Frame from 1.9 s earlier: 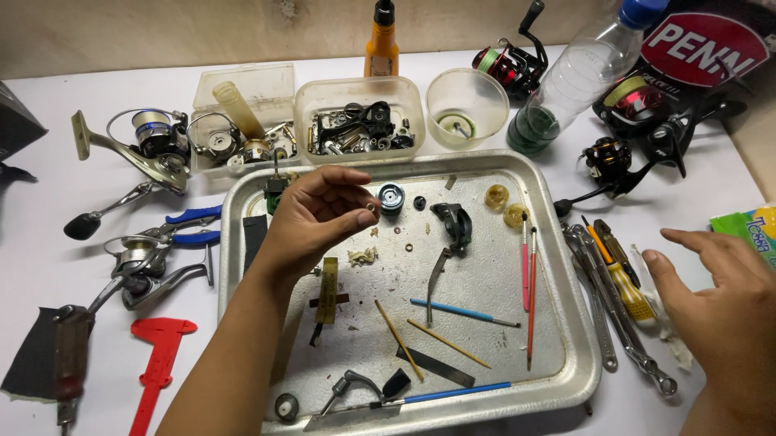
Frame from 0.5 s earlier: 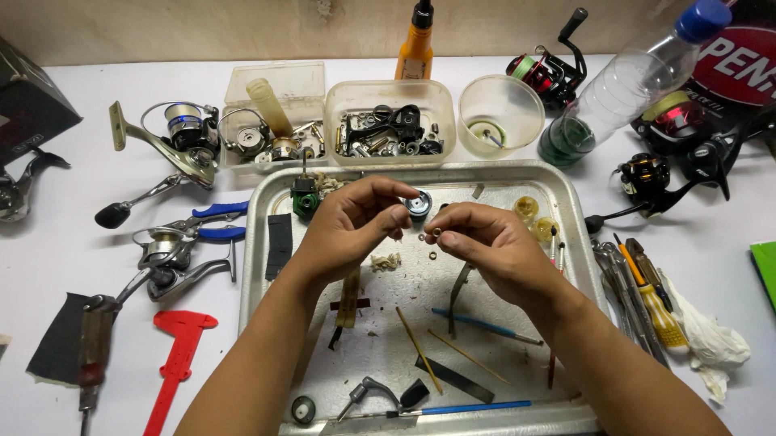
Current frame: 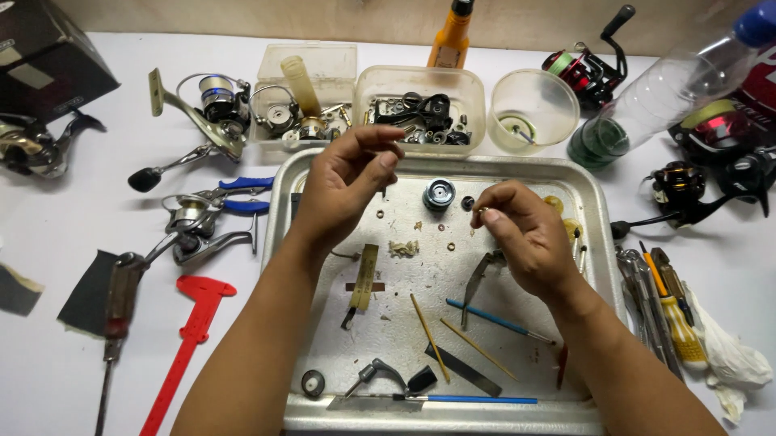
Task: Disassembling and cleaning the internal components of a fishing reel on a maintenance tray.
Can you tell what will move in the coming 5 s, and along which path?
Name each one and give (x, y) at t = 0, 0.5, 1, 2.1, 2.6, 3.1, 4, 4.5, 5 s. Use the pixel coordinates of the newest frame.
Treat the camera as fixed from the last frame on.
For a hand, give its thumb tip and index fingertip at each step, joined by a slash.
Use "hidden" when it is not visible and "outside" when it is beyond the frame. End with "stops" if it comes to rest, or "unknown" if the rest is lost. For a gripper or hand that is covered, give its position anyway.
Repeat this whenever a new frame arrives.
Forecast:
small metal line roller ring: (481, 212) hidden hidden (462, 231) (449, 237) stops
curved metal bail wire: (343, 256) (343, 256) hidden (408, 196) (412, 200) (409, 197) (402, 186) stops
left hand: (393, 157)/(401, 135) (348, 242)/(363, 228) (349, 260)/(349, 251) (434, 232)/(440, 233) (439, 241)/(445, 240) (438, 241)/(445, 239) (437, 230)/(440, 233) stops
right hand: (487, 211)/(474, 207) (468, 217)/(467, 212) (462, 222)/(458, 214) (463, 240)/(462, 223) (456, 246)/(455, 229) (452, 245)/(451, 229) (455, 240)/(451, 232) (456, 237)/(452, 223) (453, 238)/(451, 235)

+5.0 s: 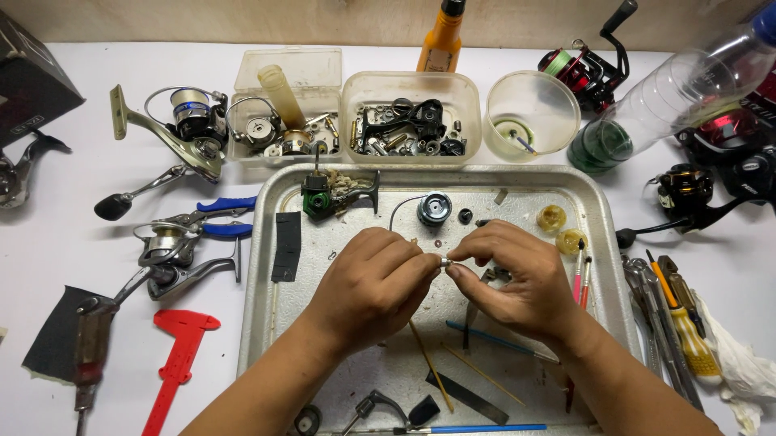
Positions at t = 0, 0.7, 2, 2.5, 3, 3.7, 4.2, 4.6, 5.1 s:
small metal line roller ring: (445, 262) (442, 262) (445, 262) (445, 262) (444, 264) (446, 273) stops
curved metal bail wire: (394, 211) (393, 209) (395, 208) (395, 210) (396, 210) (438, 270) (439, 274) (439, 272) (458, 245)
left hand: (432, 259)/(436, 262) (433, 258)/(433, 262) (433, 259)/(437, 261) (432, 260)/(436, 263) (432, 259)/(435, 265) (438, 271)/(452, 280) (445, 276)/(460, 279) (441, 278)/(455, 277) (441, 282)/(458, 278)
right hand: (451, 264)/(448, 260) (447, 258)/(446, 259) (445, 262)/(443, 260) (450, 258)/(444, 261) (445, 259)/(443, 263) (449, 286)/(445, 261) stops

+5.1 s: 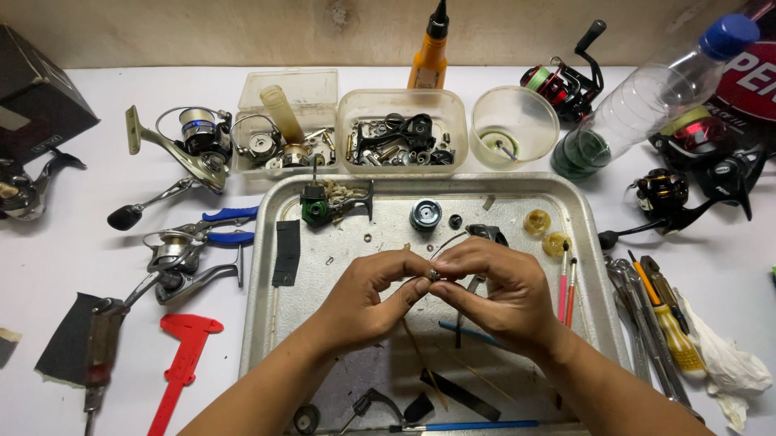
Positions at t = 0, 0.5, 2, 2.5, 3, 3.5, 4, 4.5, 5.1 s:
small metal line roller ring: (434, 275) (436, 273) (433, 265) (434, 268) (406, 258) (390, 245) (389, 242) (390, 245) (410, 241)
curved metal bail wire: (445, 245) (436, 240) (381, 218) (382, 219) (380, 222) (414, 258) (412, 262) (412, 265) (430, 262)
left hand: (430, 279)/(446, 276) (431, 280)/(441, 281) (425, 267)/(421, 269) (425, 269)/(422, 271) (411, 264)/(399, 269) (382, 238)/(389, 261) (381, 240)/(384, 257) (377, 239)/(382, 261) (403, 251)/(415, 264)
right hand: (434, 284)/(433, 266) (434, 286)/(434, 264) (433, 269)/(432, 259) (437, 269)/(431, 263) (469, 243)/(457, 250) (439, 268)/(435, 243) (429, 267)/(424, 264) (428, 268)/(423, 267) (431, 281)/(432, 237)

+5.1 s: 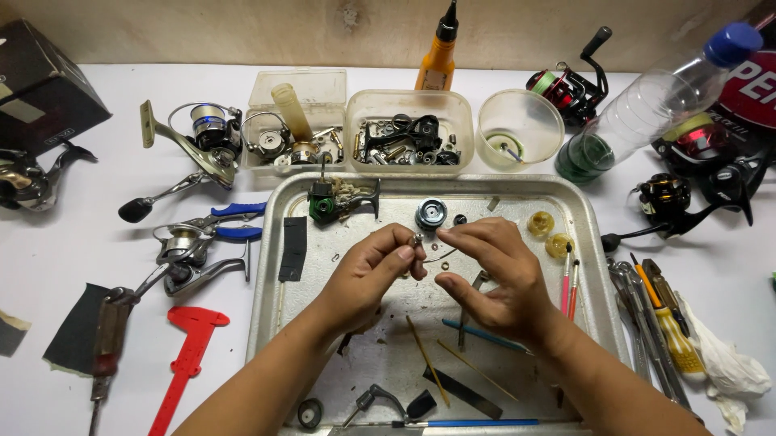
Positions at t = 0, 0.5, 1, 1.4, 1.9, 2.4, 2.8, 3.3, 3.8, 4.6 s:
small metal line roller ring: (417, 239) (444, 267) (444, 275) (445, 275) (444, 278) (435, 258) (434, 256) (439, 262) (437, 255) (433, 256)
curved metal bail wire: (436, 259) (452, 268) (440, 279) (440, 277) (439, 280) (392, 219) (387, 207) (392, 209) stops
left hand: (410, 248)/(422, 261) (434, 278)/(440, 280) (441, 291)/(446, 287) (438, 291)/(441, 292) (438, 296)/(443, 290) (427, 266)/(428, 263) (428, 256)/(426, 256) (429, 258)/(429, 259) (428, 259)/(433, 256) (435, 267)/(436, 256)
right hand: (438, 277)/(439, 234) (440, 281)/(444, 256) (442, 289)/(444, 268) (442, 290)/(443, 268) (442, 295)/(447, 270) (449, 266)/(452, 251) (436, 266)/(440, 257) (439, 263)/(442, 260) (449, 266)/(451, 260) (446, 273)/(437, 265)

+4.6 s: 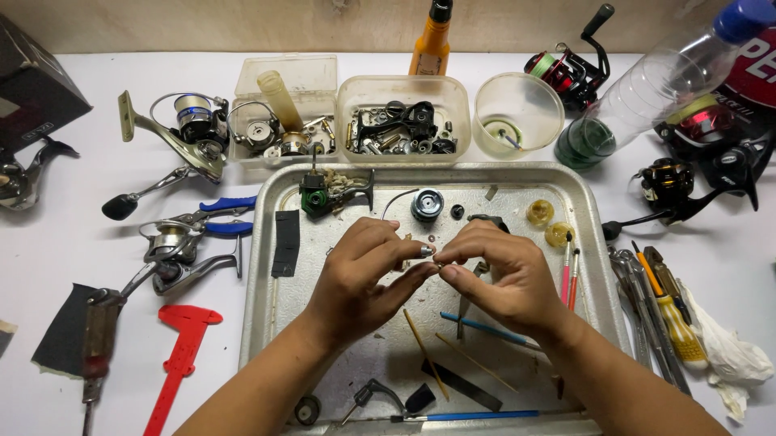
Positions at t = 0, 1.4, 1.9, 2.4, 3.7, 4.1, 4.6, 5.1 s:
small metal line roller ring: (428, 251) (439, 256) (438, 256) (438, 257) (436, 257) (449, 250) (473, 231) (468, 222)
right hand: (442, 268)/(432, 260) (440, 259)/(437, 247) (440, 258)/(438, 251) (440, 257)/(439, 256) (436, 260)/(436, 252) (451, 255)/(448, 243) (482, 231)/(467, 223) (480, 223)/(463, 212)

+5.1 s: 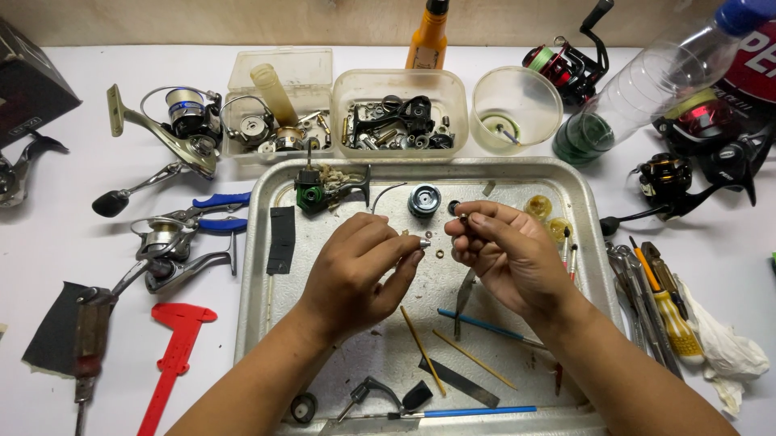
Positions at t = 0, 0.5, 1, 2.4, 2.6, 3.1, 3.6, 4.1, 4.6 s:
small metal line roller ring: (464, 218) (458, 223) (452, 228) (455, 244) (441, 251) (444, 246) (442, 243) (443, 244) (439, 258)
curved metal bail wire: (377, 197) (373, 195) (372, 195) (374, 195) (373, 197) (381, 201) (376, 198) (378, 199) (413, 225)
left hand: (418, 249)/(423, 246) (414, 245)/(419, 241) (412, 246)/(417, 241) (419, 257)/(428, 250) (421, 253)/(428, 249) (418, 251)/(425, 248) (415, 245)/(421, 244) (414, 244)/(420, 240) (431, 269)/(444, 265)
right hand: (477, 219)/(460, 208) (455, 223)/(450, 203) (451, 237)/(449, 218) (453, 256)/(456, 238) (451, 259)/(455, 241) (447, 255)/(451, 238) (438, 254)/(440, 237) (438, 253)/(443, 237) (439, 266)/(443, 248)

